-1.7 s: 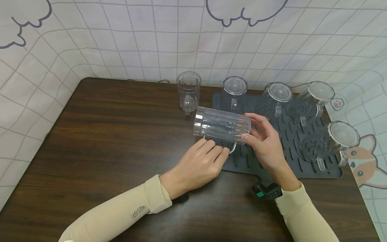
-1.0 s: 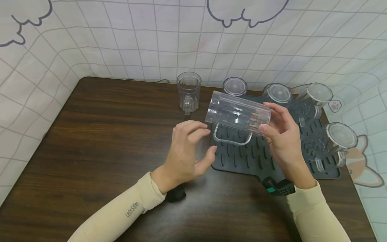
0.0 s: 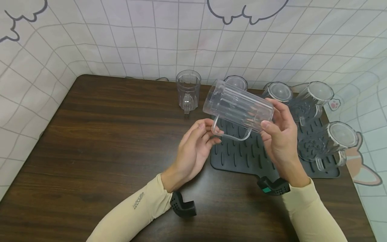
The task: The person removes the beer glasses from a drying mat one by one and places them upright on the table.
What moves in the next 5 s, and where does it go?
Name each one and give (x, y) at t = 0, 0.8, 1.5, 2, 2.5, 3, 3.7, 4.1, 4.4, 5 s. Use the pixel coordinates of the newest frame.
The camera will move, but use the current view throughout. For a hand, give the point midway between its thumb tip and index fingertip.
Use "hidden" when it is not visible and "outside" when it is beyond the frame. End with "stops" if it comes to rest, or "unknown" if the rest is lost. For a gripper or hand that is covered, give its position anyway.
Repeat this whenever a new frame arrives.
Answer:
clear beer mug: (239, 108) (234, 108) (234, 108) (233, 107) (230, 107) (215, 103) (200, 93) (188, 87) (181, 86) (167, 83)
left hand: (208, 125) (212, 123) (214, 120) (213, 121) (212, 123) (204, 121) (197, 117) (185, 112) (180, 110) (167, 106)
right hand: (260, 111) (255, 114) (255, 114) (254, 114) (258, 112) (295, 109) (347, 116) (364, 129) (367, 136) (356, 150)

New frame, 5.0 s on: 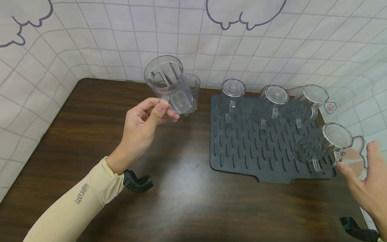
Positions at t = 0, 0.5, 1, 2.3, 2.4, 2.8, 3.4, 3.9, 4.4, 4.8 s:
clear beer mug: (169, 85) (160, 85) (153, 87) (159, 90) (160, 90) (160, 92) (161, 92) (164, 91) stops
left hand: (168, 107) (159, 106) (154, 105) (157, 104) (158, 104) (159, 105) (160, 104) (163, 102) (165, 102) (160, 101)
right hand: (350, 149) (331, 157) (318, 160) (308, 165) stops

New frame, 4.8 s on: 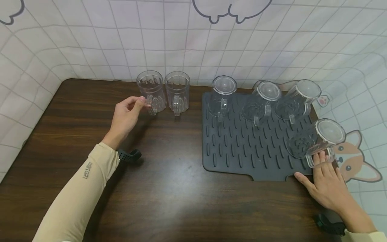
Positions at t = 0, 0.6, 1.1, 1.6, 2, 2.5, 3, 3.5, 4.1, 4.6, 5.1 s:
left hand: (148, 101) (140, 86) (177, 97) (226, 132) (251, 148) (279, 157) (297, 160) (308, 162) (318, 163) (321, 165) (314, 162)

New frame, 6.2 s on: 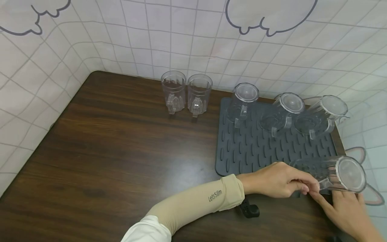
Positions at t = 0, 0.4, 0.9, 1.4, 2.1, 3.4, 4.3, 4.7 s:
clear beer mug: (331, 173) (320, 171) (302, 167) (285, 157) (274, 145) (256, 139) (256, 138) (266, 133)
left hand: (306, 184) (298, 183) (286, 180) (272, 173) (266, 166) (255, 164) (254, 159) (238, 148)
right hand: (315, 182) (316, 178) (317, 167) (312, 159) (302, 153) (276, 141) (275, 139) (286, 136)

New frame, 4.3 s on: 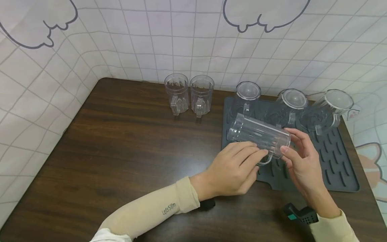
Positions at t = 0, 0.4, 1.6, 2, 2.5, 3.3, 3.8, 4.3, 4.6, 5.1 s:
clear beer mug: (259, 135) (269, 131) (258, 126) (255, 125) (255, 124) (243, 118) (235, 115) (224, 115) (213, 114) (189, 108)
left hand: (257, 156) (240, 146) (235, 137) (232, 135) (233, 136) (226, 133) (221, 134) (211, 140) (205, 140) (184, 134)
right hand: (279, 136) (290, 132) (278, 131) (276, 130) (277, 129) (306, 134) (323, 140) (327, 149) (321, 157) (318, 162)

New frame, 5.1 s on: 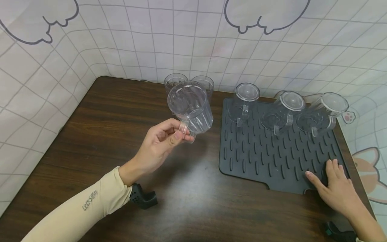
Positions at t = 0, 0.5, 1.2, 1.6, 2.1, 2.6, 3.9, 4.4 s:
clear beer mug: (190, 108) (167, 99) (143, 94) (143, 93) (146, 93) (152, 92) stops
left hand: (185, 133) (163, 123) (139, 114) (140, 109) (145, 106) (150, 103) (152, 101) (141, 93)

